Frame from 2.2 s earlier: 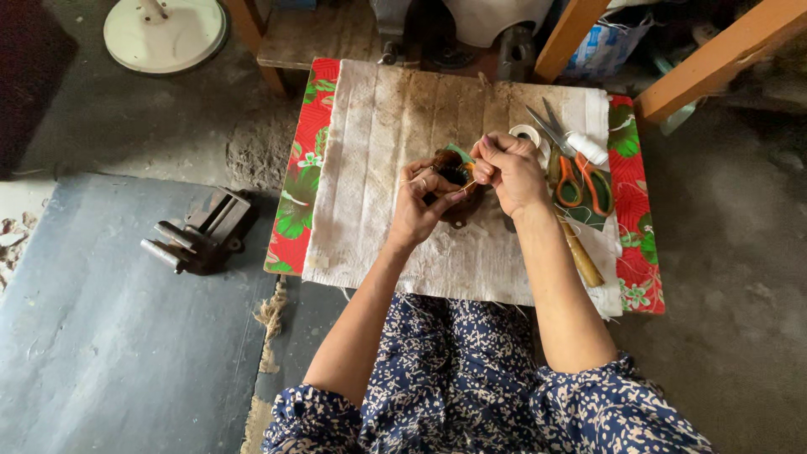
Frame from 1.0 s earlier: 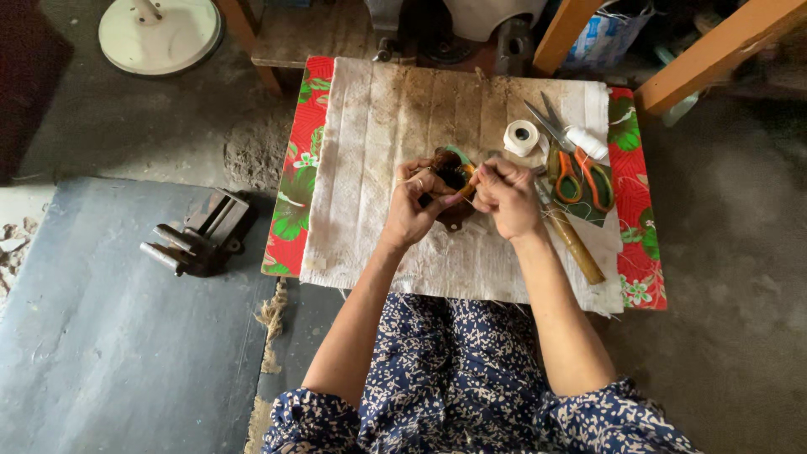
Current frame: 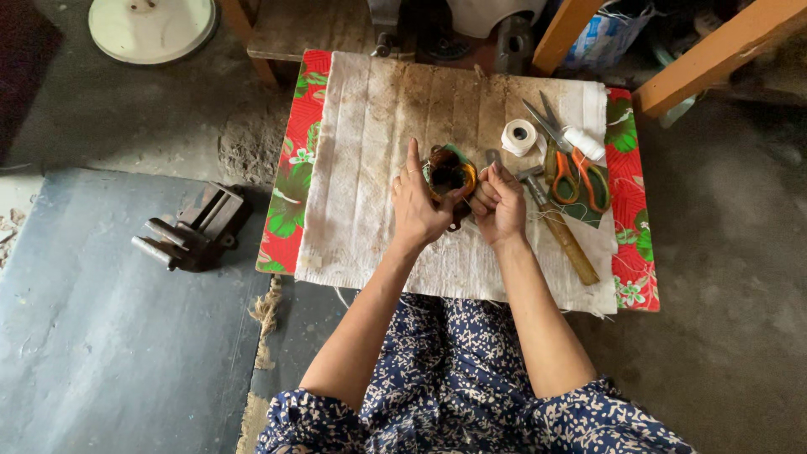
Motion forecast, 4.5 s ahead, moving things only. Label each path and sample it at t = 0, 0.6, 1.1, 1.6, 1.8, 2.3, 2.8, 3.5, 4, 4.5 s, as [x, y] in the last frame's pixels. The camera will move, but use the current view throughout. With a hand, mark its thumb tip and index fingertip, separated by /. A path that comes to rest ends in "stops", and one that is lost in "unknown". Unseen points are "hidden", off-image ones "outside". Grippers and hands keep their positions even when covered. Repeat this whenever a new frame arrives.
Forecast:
length of white thread: [469, 202] [471, 202] [471, 201] [469, 201] [467, 205] [467, 199] [459, 217] [469, 184] [455, 212] [468, 197]
left hand: [457, 193]/[405, 142] [461, 195]/[413, 151] [466, 194]/[408, 146] [455, 212]/[426, 160] [452, 206]/[456, 187] [452, 201]/[453, 196] [447, 205]/[448, 195] [451, 203]/[447, 198] stops
right hand: [497, 166]/[486, 178] [496, 168]/[486, 180] [498, 167]/[489, 179] [490, 166]/[483, 177] [487, 166]/[480, 178] [482, 162]/[479, 180] [442, 232]/[440, 234] [477, 123]/[475, 143] [446, 226]/[442, 227] [484, 173]/[478, 184]

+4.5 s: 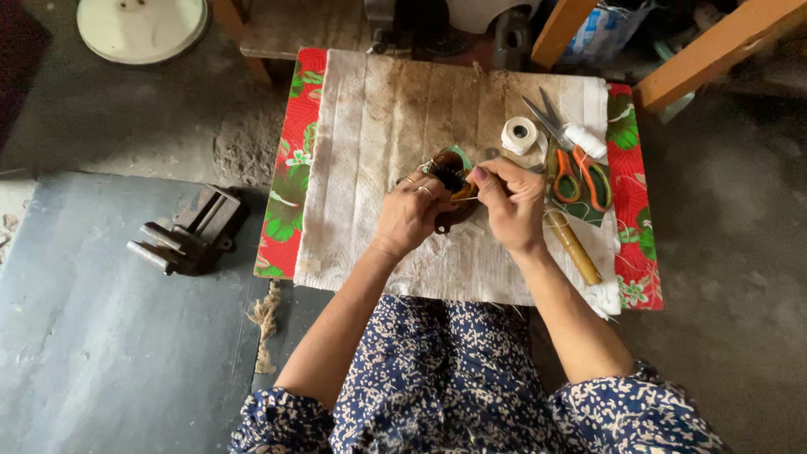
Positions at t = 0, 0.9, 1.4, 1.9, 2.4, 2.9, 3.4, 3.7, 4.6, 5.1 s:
length of white thread: [464, 198] [471, 198] [468, 210] [461, 218] [450, 220] stops
right hand: [481, 174]/[475, 185] [507, 148]/[496, 165] [498, 175]/[490, 190] [483, 185]/[476, 201] [457, 228]/[448, 238] [494, 187]/[507, 181] [458, 191]/[467, 173] [457, 192]/[469, 177] [467, 200]/[466, 187] [463, 202]/[461, 194]

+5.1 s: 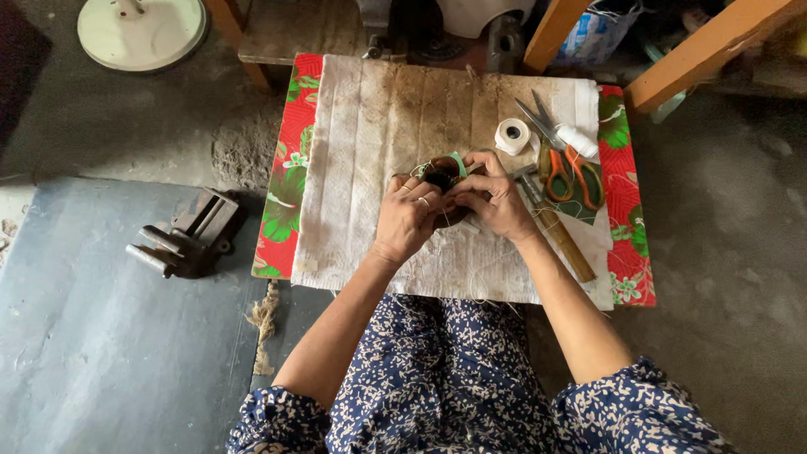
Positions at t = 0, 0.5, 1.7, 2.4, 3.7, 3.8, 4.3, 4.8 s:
length of white thread: [446, 217] [447, 218] [459, 232] [474, 232] [500, 210] [497, 207] [504, 211] [501, 223]
right hand: [456, 201]/[454, 193] [480, 194]/[479, 173] [474, 249]/[474, 239] [512, 203]/[513, 199] [551, 230]/[557, 218] [542, 229]/[544, 220] [541, 220]/[547, 218] [537, 229]/[533, 220]

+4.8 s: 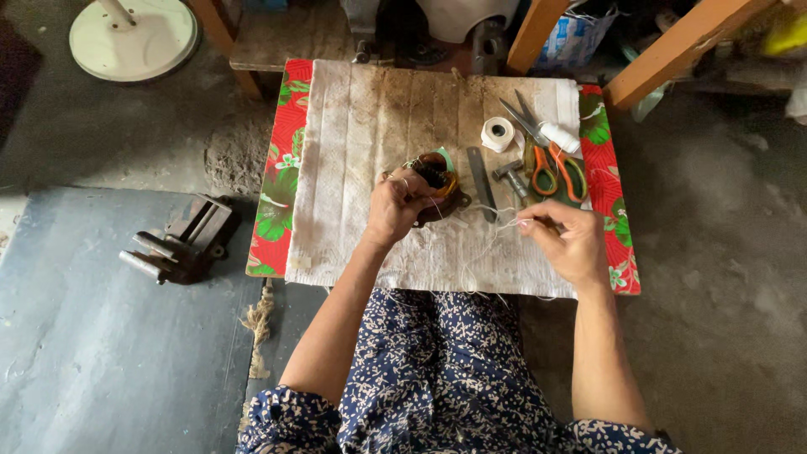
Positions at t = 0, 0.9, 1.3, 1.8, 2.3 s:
length of white thread: [489, 214] [487, 227] [482, 207] [475, 213] [458, 204]
left hand: [436, 202]/[431, 193] [439, 201]/[434, 192] [437, 197]/[434, 186] [436, 185]/[427, 177] [437, 183]/[428, 173]
right hand: [524, 220]/[520, 211] [533, 196]/[527, 186] [519, 216]/[518, 207] [516, 209]/[518, 200] [484, 206]/[492, 210]

